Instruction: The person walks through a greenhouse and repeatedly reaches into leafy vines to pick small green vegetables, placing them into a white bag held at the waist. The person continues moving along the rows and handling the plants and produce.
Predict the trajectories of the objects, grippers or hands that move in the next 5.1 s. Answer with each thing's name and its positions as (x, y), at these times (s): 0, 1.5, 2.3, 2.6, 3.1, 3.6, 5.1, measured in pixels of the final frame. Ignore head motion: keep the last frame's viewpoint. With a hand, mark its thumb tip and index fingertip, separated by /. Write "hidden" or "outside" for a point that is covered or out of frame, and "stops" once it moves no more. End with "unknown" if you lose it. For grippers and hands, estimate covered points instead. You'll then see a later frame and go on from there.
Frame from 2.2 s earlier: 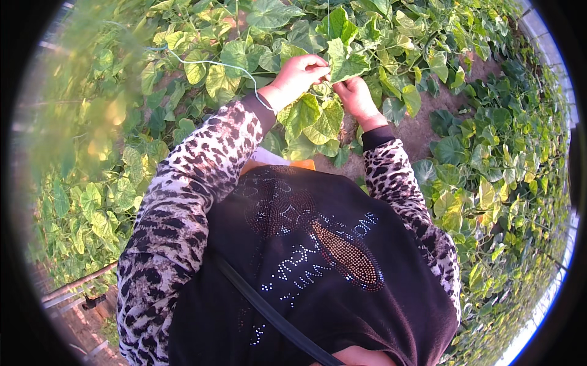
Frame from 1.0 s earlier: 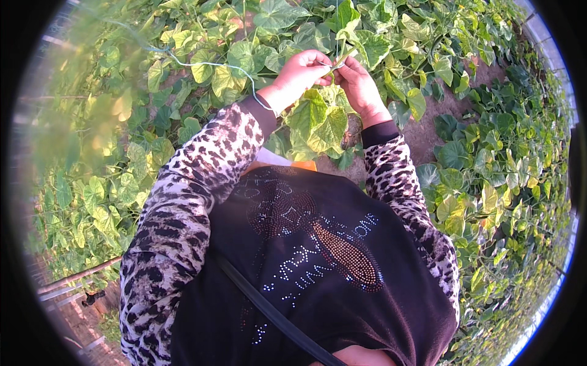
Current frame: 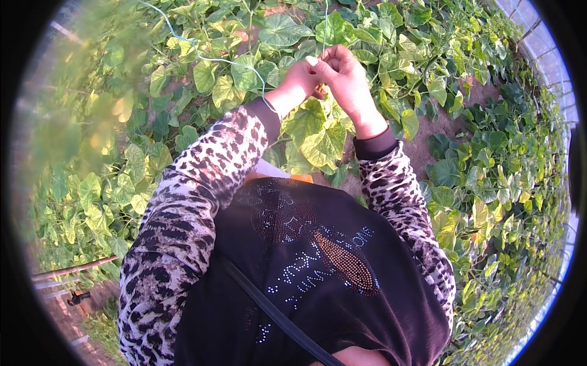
leafy cucumber vine: (325, 73) (335, 48) (327, 55) (354, 67) (344, 73) hidden hidden
leafy cucumber vine: hidden hidden hidden hidden hidden (125, 182) (114, 170)
pale blue support twine: (326, 32) outside outside hidden hidden hidden hidden
left hand: (325, 71)/(327, 74) (331, 70)/(329, 70) (326, 77)/(327, 72) (273, 82)/(277, 79) (173, 171)/(175, 168) (115, 191)/(111, 183) (129, 178)/(131, 172)
right hand: (313, 61)/(320, 59) (363, 15)/(370, 10) (336, 26)/(334, 21) (368, 11)/(363, 7) (363, 57)/(363, 53) (209, 149)/(206, 145) (85, 187)/(90, 185)

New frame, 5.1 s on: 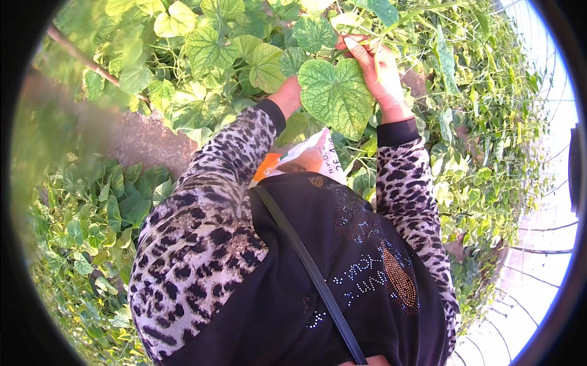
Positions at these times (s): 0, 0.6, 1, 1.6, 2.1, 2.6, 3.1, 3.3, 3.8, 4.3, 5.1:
leafy cucumber vine: (339, 59) (357, 60) (374, 84) (392, 107) (402, 110) (413, 120) (417, 120) (418, 123) (409, 116) (407, 114) (404, 108)
pale support twine: hidden hidden hidden hidden hidden hidden hidden hidden (475, 118) (471, 131) (473, 114)
left hand: (311, 71)/(321, 71) (304, 45)/(305, 57) (336, 73)/(345, 67) (394, 105)/(395, 98) (409, 103)/(405, 106) (410, 122)/(408, 122) (411, 120)/(408, 118) (411, 123)/(408, 119) (409, 120)/(409, 121) (409, 116)/(410, 117) (403, 114)/(402, 111)
right hand: (351, 42)/(342, 44) (384, 50)/(373, 48) (373, 82)/(369, 81) (384, 111)/(381, 102) (406, 123)/(409, 114) (423, 133)/(426, 130) (443, 134)/(431, 137) (438, 133)/(431, 135) (470, 117)/(482, 121) (473, 140)/(468, 129) (471, 125)/(467, 115)

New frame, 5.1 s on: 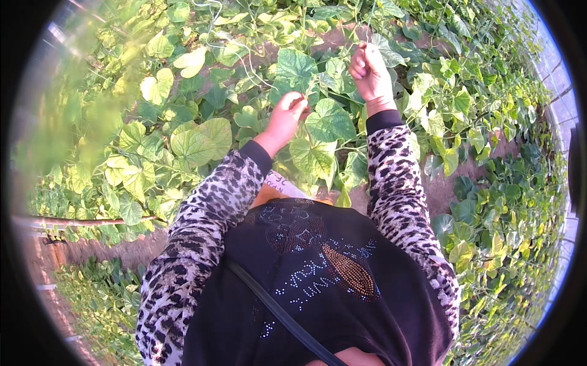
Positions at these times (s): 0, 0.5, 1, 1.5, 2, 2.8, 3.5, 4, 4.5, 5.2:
leafy cucumber vine: (309, 93) (336, 112) (335, 118) (338, 114) (340, 114) (331, 99) (328, 75) (328, 75) hidden hidden
leafy cucumber vine: hidden hidden hidden hidden hidden hidden hidden (131, 149) (142, 155) (150, 155)
pale support twine: (358, 37) (338, 83) (336, 91) (338, 85) (345, 79) (364, 67) hidden hidden hidden hidden
left hand: (305, 102)/(305, 99) (330, 112)/(333, 110) (328, 117)/(331, 116) (330, 113)/(331, 106) (333, 119)/(334, 116) (322, 98)/(326, 95) (310, 110)/(313, 95) (145, 156)/(142, 150) (164, 183)/(160, 174) (152, 160)/(158, 154)
right hand: (364, 49)/(355, 44) (335, 121)/(328, 119) (338, 129)/(339, 123) (338, 115)/(330, 108) (339, 117)/(335, 110) (352, 82)/(350, 87) (363, 47)/(364, 42) (213, 111)/(213, 108) (146, 149)/(151, 144) (145, 153)/(152, 151)

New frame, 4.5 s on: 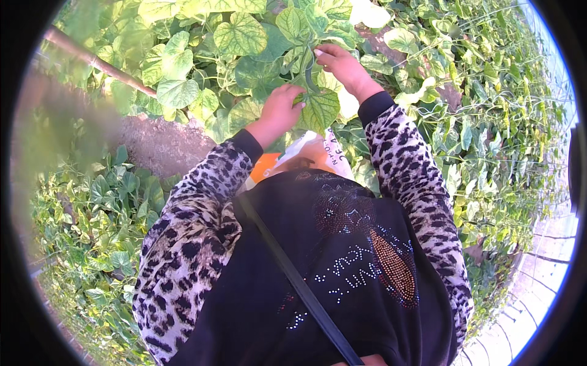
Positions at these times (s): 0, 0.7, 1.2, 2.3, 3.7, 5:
leafy cucumber vine: (310, 55) (312, 63) (321, 56) (299, 51) (313, 32) (379, 76)
small green cucumber: (309, 75) (309, 75) (315, 63) hidden hidden hidden
left hand: (303, 104)/(304, 91) (301, 67)/(305, 65) (304, 65)/(308, 63) (273, 91)/(275, 87) (303, 33)/(305, 38) (401, 73)/(405, 75)
right hand: (318, 55)/(317, 52) (322, 60)/(320, 62) (329, 61)/(330, 57) (355, 113)/(356, 107) (313, 38)/(315, 44) (363, 94)/(365, 95)

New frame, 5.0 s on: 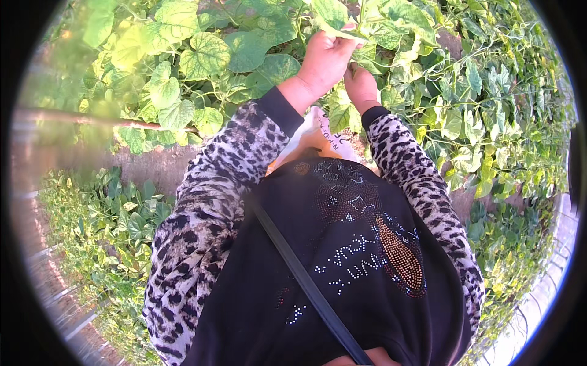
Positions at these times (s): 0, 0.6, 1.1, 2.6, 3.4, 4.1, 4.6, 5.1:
leafy cucumber vine: (356, 46) (436, 124) (512, 140) (469, 15) (414, 90) (420, 82) (411, 88) (413, 92)
left hand: (354, 39)/(361, 39) (424, 121)/(426, 116) (489, 131)/(483, 128) (476, 38)/(474, 37) (417, 94)/(421, 89) (424, 86)/(428, 83) (412, 94)/(419, 86) (420, 100)/(421, 93)
right hand: (345, 70)/(349, 69) (395, 142)/(399, 137) (412, 133)/(417, 129) (400, 74)/(404, 70) (496, 56)/(487, 43) (453, 86)/(451, 74) (482, 98)/(483, 90) (469, 104)/(468, 96)

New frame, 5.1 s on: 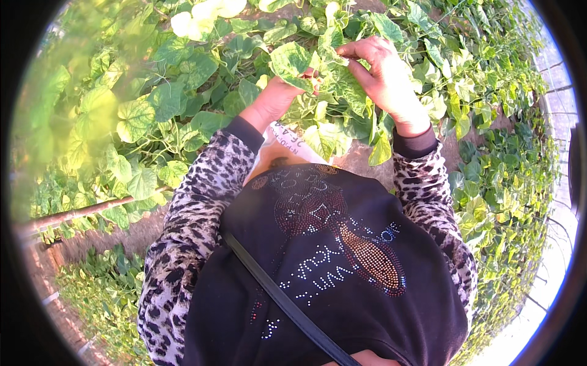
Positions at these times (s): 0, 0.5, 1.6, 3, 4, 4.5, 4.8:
leafy cucumber vine: (319, 73) (315, 66) (294, 57) (337, 96) (336, 89) (333, 93) (325, 90)
pale support twine: (366, 10) (366, 10) (382, 7) (347, 58) (351, 54) (343, 60) (335, 56)
left hand: (311, 83)/(313, 74) (307, 77)/(311, 66) (290, 63)/(291, 54) (332, 94)/(335, 95) (328, 94)/(331, 90) (324, 95)/(330, 88) (319, 89)/(324, 83)
right hand: (352, 61)/(345, 53) (351, 48)/(359, 47) (383, 15)/(369, 7) (340, 105)/(340, 101) (337, 91)/(333, 89) (333, 103)/(329, 104) (329, 111)/(322, 113)

